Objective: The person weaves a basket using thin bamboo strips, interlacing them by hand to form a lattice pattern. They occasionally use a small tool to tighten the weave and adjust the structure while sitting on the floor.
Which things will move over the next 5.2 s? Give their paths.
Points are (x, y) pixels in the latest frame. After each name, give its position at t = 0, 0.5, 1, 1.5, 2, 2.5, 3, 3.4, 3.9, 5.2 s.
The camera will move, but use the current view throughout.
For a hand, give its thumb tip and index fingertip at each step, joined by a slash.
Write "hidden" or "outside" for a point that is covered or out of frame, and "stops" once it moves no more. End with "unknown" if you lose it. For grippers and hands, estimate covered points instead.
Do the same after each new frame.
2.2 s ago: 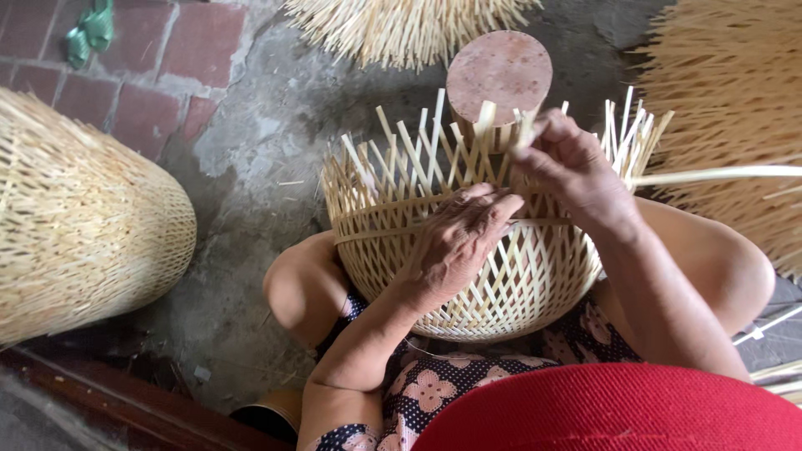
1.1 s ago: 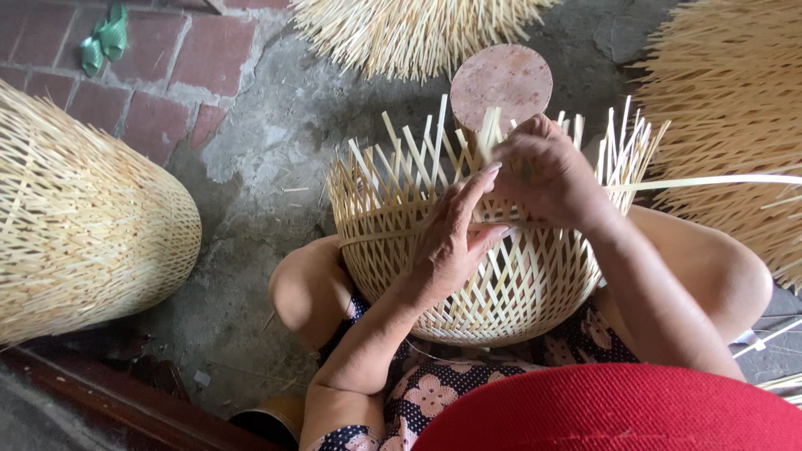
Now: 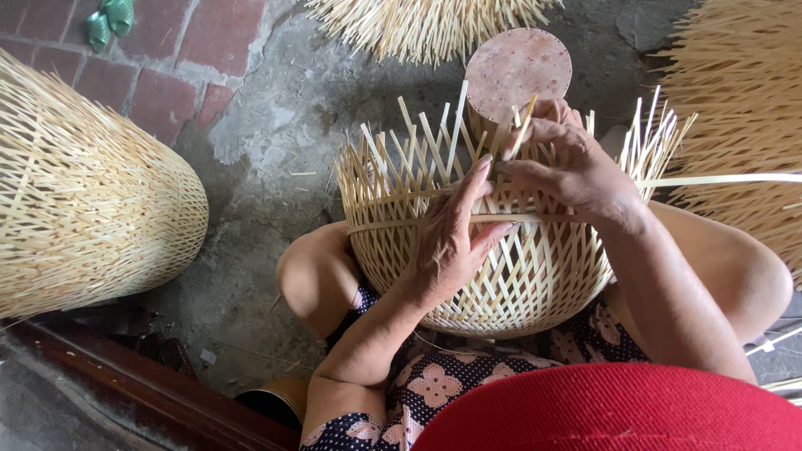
unfinished bowl-shaped bamboo basket: (489, 238) (466, 239) (465, 241) (465, 240) (465, 239) (461, 244) (471, 237) (462, 247) (480, 229) (506, 221)
long thin bamboo strip: (714, 179) (675, 196) (677, 195) (684, 188) (661, 189) hidden hidden hidden (719, 185) (658, 160)
left hand: (513, 229)/(477, 163) (446, 203)/(411, 163) (474, 214)/(428, 178) (478, 215)/(443, 174) (485, 215)/(423, 176) (497, 223)/(437, 173) (502, 217)/(446, 173) (499, 220)/(444, 177) (486, 207)/(435, 165) (510, 204)/(508, 165)
right hand: (503, 176)/(498, 158) (505, 216)/(504, 181) (476, 184)/(472, 165) (474, 170)/(477, 160) (466, 173)/(465, 169) (463, 183)/(471, 163) (472, 177)/(459, 148) (461, 190)/(455, 137) (608, 174)/(619, 174) (628, 196)/(635, 200)

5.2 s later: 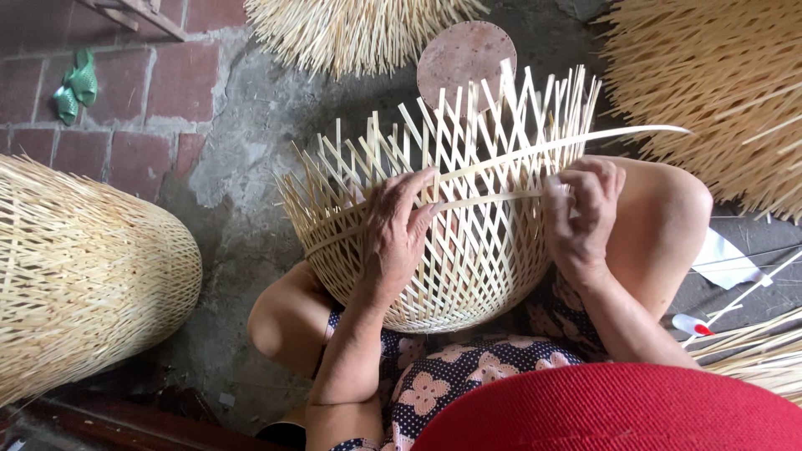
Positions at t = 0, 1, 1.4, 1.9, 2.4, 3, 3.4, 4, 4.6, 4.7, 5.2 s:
unfinished bowl-shaped bamboo basket: (441, 223) (443, 241) (448, 236) (462, 226) (468, 218) (437, 226) (437, 227) (439, 239) (437, 242) (438, 245) (414, 242)
long thin bamboo strip: (564, 142) (562, 170) (562, 163) (556, 157) (547, 154) (515, 174) (515, 175) (519, 179) (526, 167) (525, 157) (468, 191)
left hand: (442, 206)/(429, 171) (295, 243)/(289, 214) (307, 240)/(316, 219) (321, 218)/(327, 209) (403, 238)/(361, 189) (402, 232)/(362, 187) (404, 232)/(364, 187) (425, 219)/(401, 185) (425, 215)/(410, 204) (426, 221)/(411, 205) (431, 218)/(417, 195)
right hand: (547, 179)/(557, 182) (571, 173)/(552, 157) (590, 144)/(560, 134) (608, 152)/(589, 132) (606, 156)/(598, 143) (467, 257)/(456, 245) (458, 249)/(453, 241) (491, 193)/(516, 158) (482, 210)/(485, 190) (468, 217)/(474, 190) (457, 217)/(459, 205)

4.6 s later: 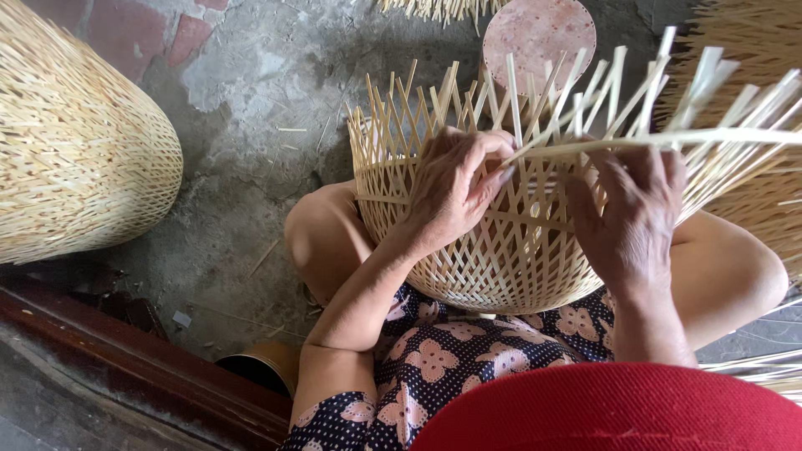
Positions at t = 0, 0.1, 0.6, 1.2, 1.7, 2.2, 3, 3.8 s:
unfinished bowl-shaped bamboo basket: (514, 200) (518, 204) (482, 196) (496, 213) (513, 208) (521, 205) (519, 203) (512, 205)
long thin bamboo strip: (652, 139) (660, 127) (571, 153) (612, 160) (662, 141) (677, 145) (671, 146) (758, 191)
left hand: (509, 169)/(505, 151) (509, 175)/(507, 152) (510, 174)/(510, 144) (506, 166)/(514, 152) (512, 177)/(509, 136) (530, 176)/(530, 141) (530, 181)/(517, 106) (526, 178)/(514, 98)
right hand: (571, 178)/(586, 157) (559, 180)/(578, 153) (546, 178)/(547, 167) (521, 185)/(543, 163) (536, 179)/(536, 163) (602, 171)/(591, 174) (555, 161)/(556, 127) (593, 150)/(620, 154)

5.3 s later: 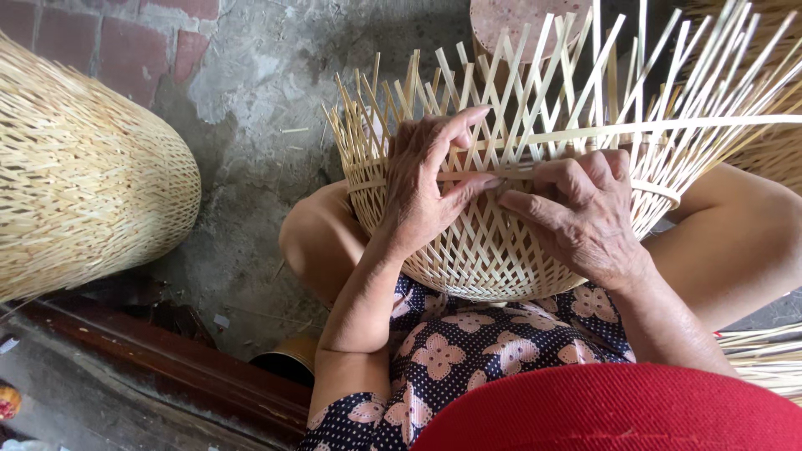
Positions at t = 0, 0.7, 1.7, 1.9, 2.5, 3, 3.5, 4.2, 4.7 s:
unfinished bowl-shaped bamboo basket: (508, 182) (505, 180) (504, 183) (524, 191) (542, 185) (505, 188) (503, 189) (492, 194) (481, 199)
long thin bamboo strip: (645, 127) (675, 105) (699, 115) outside (715, 109) (763, 104) (740, 122) (718, 130) (708, 129)
left hand: (498, 181)/(481, 109) (517, 157)/(512, 112) (520, 153)/(525, 120) (501, 153)/(508, 121) (503, 148)/(517, 115) (517, 155)/(518, 100) (505, 153)/(517, 91) (513, 165)/(496, 87) (511, 205)/(477, 119)
right hand: (508, 215)/(497, 196) (630, 151)/(682, 107) (551, 132)/(561, 114) (554, 120)/(562, 82) (599, 150)/(593, 136) (600, 127)/(614, 129) (523, 138)/(548, 132) (522, 128)/(530, 100) (525, 118)/(531, 110)

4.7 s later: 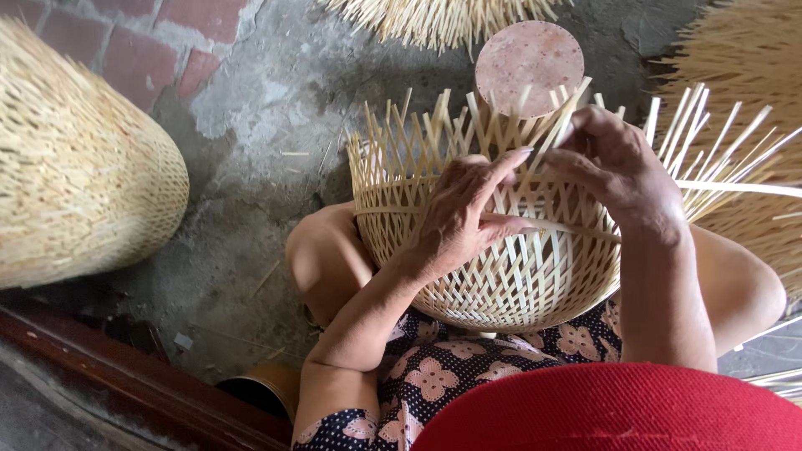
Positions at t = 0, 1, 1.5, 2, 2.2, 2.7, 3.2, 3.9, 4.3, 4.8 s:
unfinished bowl-shaped bamboo basket: (508, 225) (510, 224) (503, 228) (509, 225) (508, 228) (507, 226) (514, 218) (532, 214) (521, 227) (502, 230)
long thin bamboo strip: (714, 185) (704, 183) (700, 192) (698, 189) (701, 190) (694, 192) (698, 172) (699, 181) (673, 194) (659, 185)
left hand: (532, 235)/(519, 153) (538, 237)/(501, 147) (537, 237)/(496, 145) (538, 237)/(487, 142) (536, 234)/(484, 145) (539, 232)/(479, 148) (534, 225)/(478, 133) (473, 210)/(424, 133) (382, 192)/(346, 149) (371, 186)/(362, 173)
right hand: (555, 160)/(559, 154) (514, 174)/(526, 149) (515, 167)/(521, 158) (503, 172)/(515, 147) (495, 176)/(508, 152) (495, 159)/(513, 154) (665, 220)/(672, 212) (662, 223)/(667, 191) (675, 235)/(696, 217) (673, 212)/(647, 188)

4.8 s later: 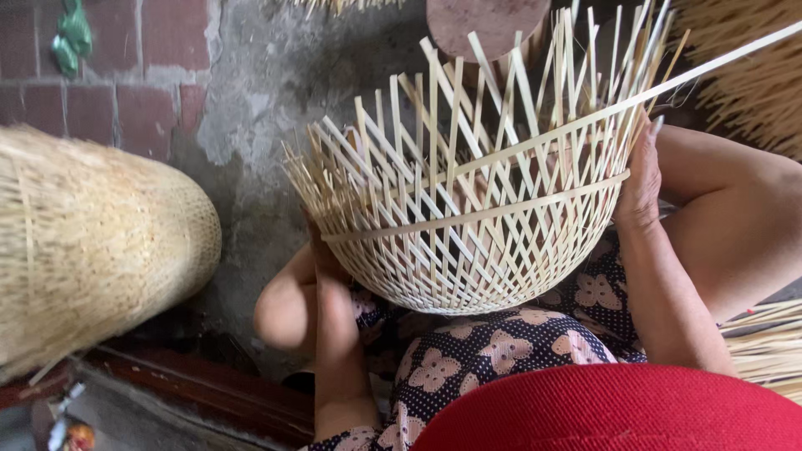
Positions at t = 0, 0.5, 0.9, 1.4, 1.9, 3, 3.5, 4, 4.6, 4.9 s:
unfinished bowl-shaped bamboo basket: (470, 203) (462, 190) (485, 180) (447, 217) (439, 226) (436, 223) (441, 222) (443, 225) (432, 226) (438, 229)
long thin bamboo strip: (633, 101) (554, 103) (583, 81) (566, 122) (559, 145) (505, 153) (554, 151) (583, 113) (582, 107) (608, 62)
left hand: (325, 202)/(324, 185) (327, 195)/(334, 180) (306, 196)/(283, 174) (447, 186)/(424, 167) (456, 212)/(415, 184) (464, 190)/(423, 151) (439, 167)/(417, 153) (447, 183)/(410, 135) (445, 181)/(369, 127) (446, 190)/(373, 129)
right hand: (660, 127)/(635, 99) (645, 123)/(638, 90) (657, 121)/(638, 89) (592, 135)/(592, 118) (461, 194)/(458, 129) (470, 183)/(479, 174) (476, 157)/(483, 149) (465, 169)/(454, 140) (478, 159)/(476, 151) (471, 193)/(470, 162)

